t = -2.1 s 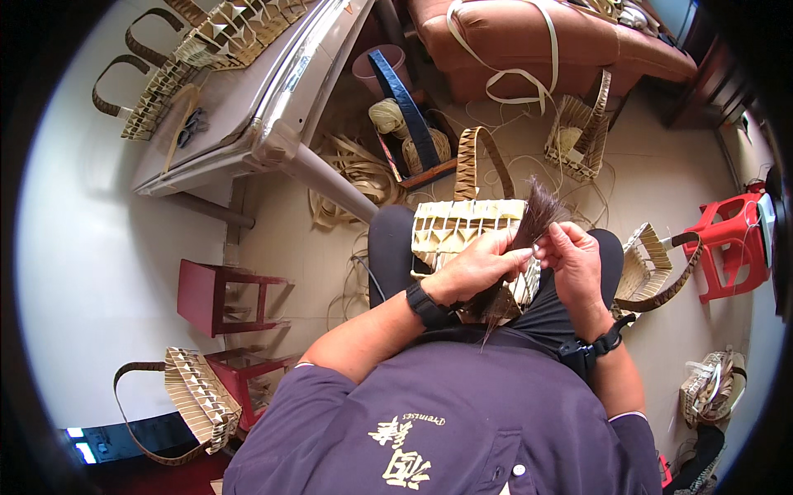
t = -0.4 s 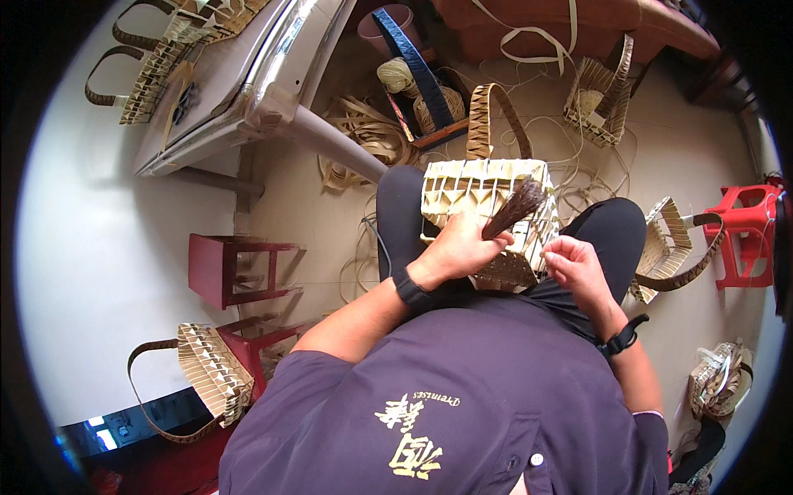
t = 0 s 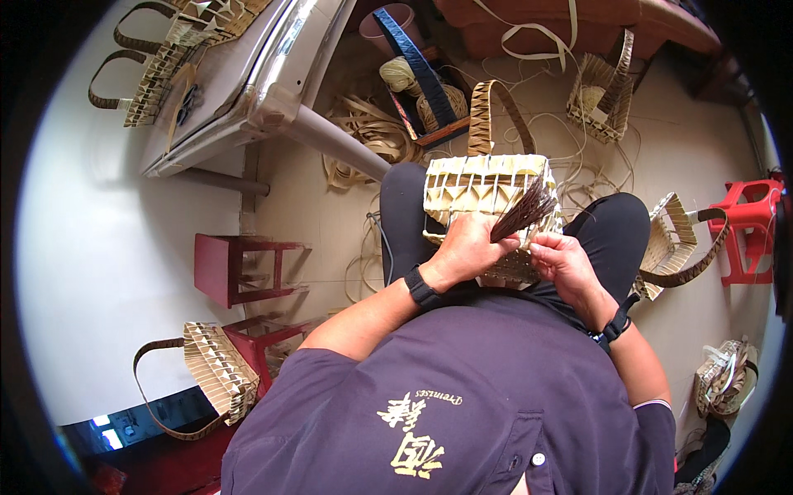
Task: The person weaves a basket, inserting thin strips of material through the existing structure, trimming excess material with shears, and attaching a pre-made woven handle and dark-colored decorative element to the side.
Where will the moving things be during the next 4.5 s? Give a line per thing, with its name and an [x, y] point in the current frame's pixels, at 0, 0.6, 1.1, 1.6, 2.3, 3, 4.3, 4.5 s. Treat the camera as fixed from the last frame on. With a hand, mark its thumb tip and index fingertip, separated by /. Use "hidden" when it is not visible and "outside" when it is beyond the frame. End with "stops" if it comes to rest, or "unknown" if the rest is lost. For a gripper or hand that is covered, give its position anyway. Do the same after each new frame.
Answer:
cream woven basket with brown handle: [491, 209] [486, 208] [483, 209] [485, 211] [491, 212] [482, 213] [473, 210] [475, 209]
bundle of dark brown fibers: [514, 219] [518, 225] [522, 225] [515, 222] [520, 218] [521, 237] [517, 227] [509, 220]
left hand: [525, 253]/[520, 247] [527, 257]/[516, 251] [528, 261]/[524, 253] [520, 256]/[519, 250] [528, 250]/[524, 243] [517, 265]/[518, 248] [514, 255]/[505, 239] [513, 251]/[507, 237]
right hand: [540, 249]/[536, 250] [532, 253]/[529, 253] [534, 250]/[524, 248] [532, 253]/[530, 254] [537, 254]/[532, 251] [526, 262]/[527, 251] [522, 261]/[514, 252] [529, 259]/[523, 245]

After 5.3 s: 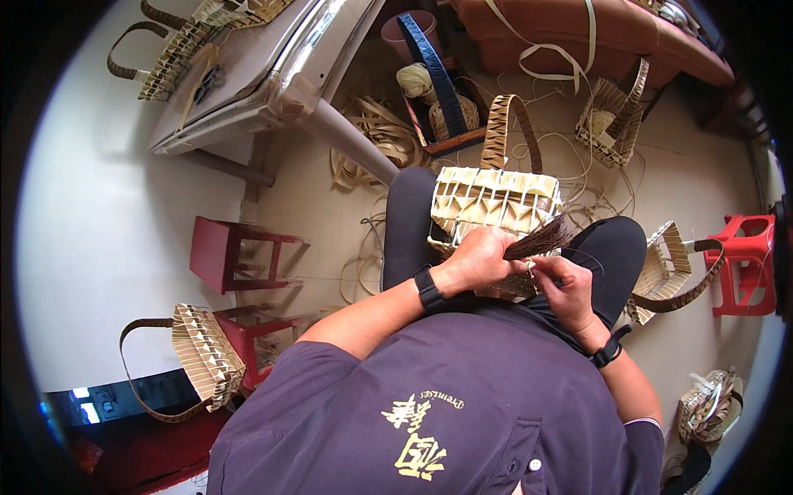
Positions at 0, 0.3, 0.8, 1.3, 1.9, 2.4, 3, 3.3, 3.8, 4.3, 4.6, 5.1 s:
cream woven basket with brown handle: [496, 223] [500, 223] [510, 221] [517, 224] [533, 221] [535, 222] [529, 223] [529, 223] [523, 224] [515, 223] stops
bundle of dark brown fibers: [529, 244] [535, 244] [545, 237] [526, 199] [522, 212] [539, 229] [534, 229] [522, 213] [525, 227] [525, 223] [518, 218] [512, 218]
left hand: [531, 280]/[529, 264] [536, 280]/[533, 266] [556, 266]/[547, 254] [543, 229]/[538, 235] [529, 249]/[529, 236] [545, 266]/[551, 250] [545, 266]/[550, 253] [545, 258]/[549, 247] [537, 256]/[529, 251] [533, 252]/[525, 243] [529, 250]/[519, 237] [526, 254]/[518, 240]
right hand: [547, 276]/[544, 266] [546, 280]/[543, 272] [593, 247]/[590, 230] [716, 171]/[703, 161] [584, 252]/[586, 257] [575, 253]/[568, 252] [572, 260]/[567, 260] [579, 259]/[569, 259] [564, 257]/[561, 259] [554, 260]/[550, 256] [548, 257]/[541, 256] [548, 257]/[536, 247]

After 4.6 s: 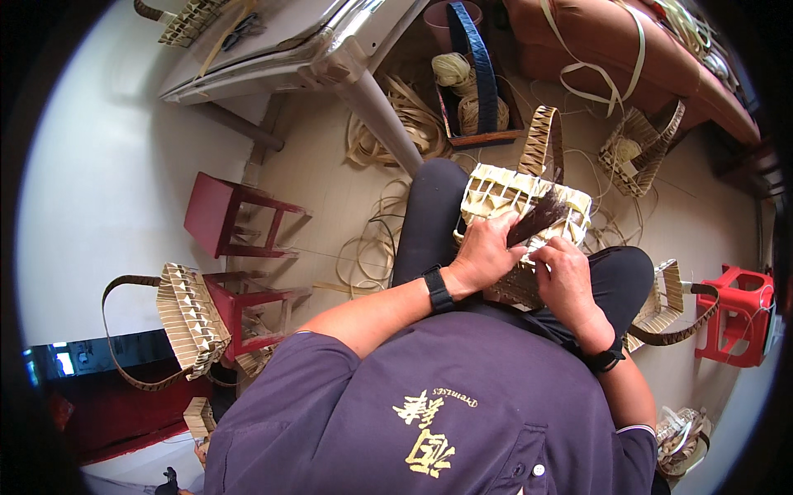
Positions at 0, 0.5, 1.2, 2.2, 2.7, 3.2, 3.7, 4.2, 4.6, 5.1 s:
bundle of dark brown fibers: [529, 224] [523, 222] [516, 224] [518, 222] [516, 214] [505, 218] [526, 231] [522, 226] [516, 223] [523, 224]
left hand: [534, 257]/[527, 243] [531, 260]/[525, 245] [525, 260]/[526, 232] [520, 260]/[509, 234] [518, 249]/[515, 234] [518, 258]/[524, 237] [519, 263]/[514, 246] [515, 255]/[517, 230] [514, 264]/[521, 239] [529, 255]/[525, 232]
right hand: [552, 268]/[546, 265] [552, 268]/[543, 255] [543, 274]/[537, 269] [541, 280]/[535, 276] [543, 281]/[539, 277] [543, 282]/[539, 279] [544, 284]/[538, 280] [546, 286]/[542, 283] [546, 287]/[542, 283] [555, 280]/[552, 273]

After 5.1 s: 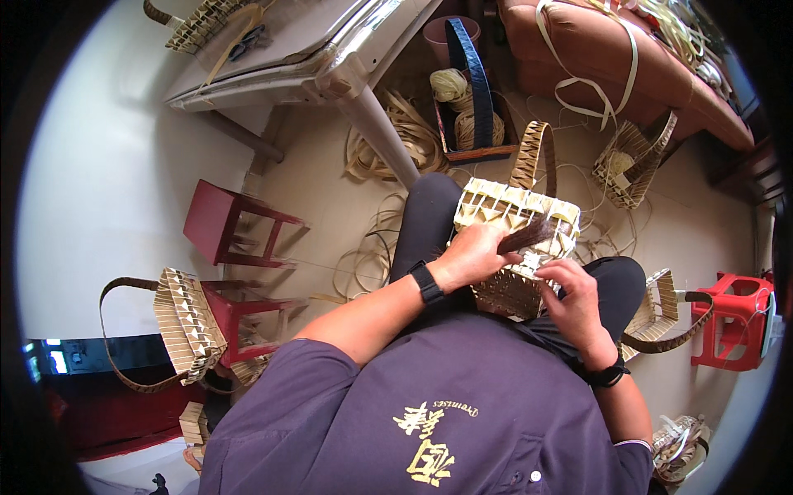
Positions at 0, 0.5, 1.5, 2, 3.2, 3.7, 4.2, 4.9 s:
cream woven basket with brown handle: [515, 241] [530, 243] [545, 249] [529, 249] [530, 250] [529, 251] [502, 239] [452, 224]
bundle of dark brown fibers: [519, 239] [514, 237] [520, 235] [525, 202] [482, 217] [479, 214] [446, 224] [378, 202]
left hand: [525, 269]/[522, 247] [526, 263]/[514, 249] [537, 261]/[528, 254] [552, 245]/[552, 237] [489, 252]/[491, 254] [485, 254]/[489, 256] [445, 267]/[448, 267] [370, 231]/[372, 213]
right hand: [551, 293]/[548, 287] [565, 229]/[559, 232] [652, 191]/[644, 191] [567, 234]/[565, 244] [548, 263]/[554, 268] [537, 274]/[535, 274] [456, 273]/[455, 271] [369, 255]/[371, 256]

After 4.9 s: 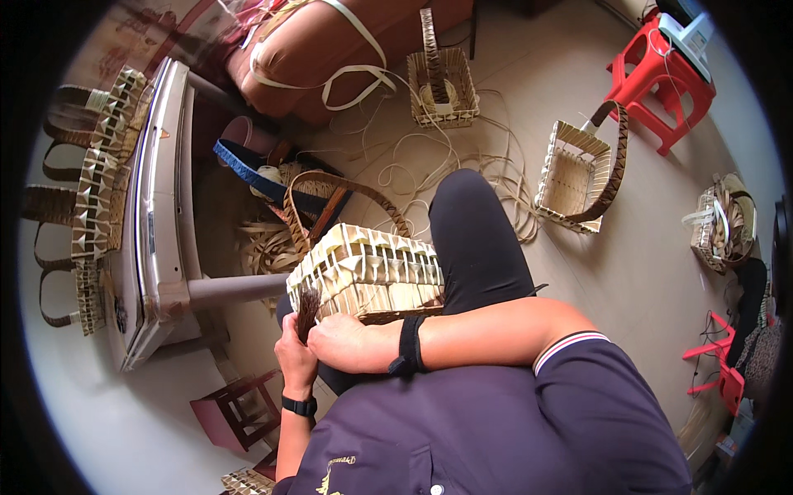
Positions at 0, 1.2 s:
cream woven basket with brown handle: [367, 280] [410, 255]
bundle of dark brown fibers: [306, 317] [363, 273]
left hand: [321, 341]/[310, 328] [397, 293]/[388, 275]
right hand: [333, 361]/[337, 359] [437, 300]/[435, 299]

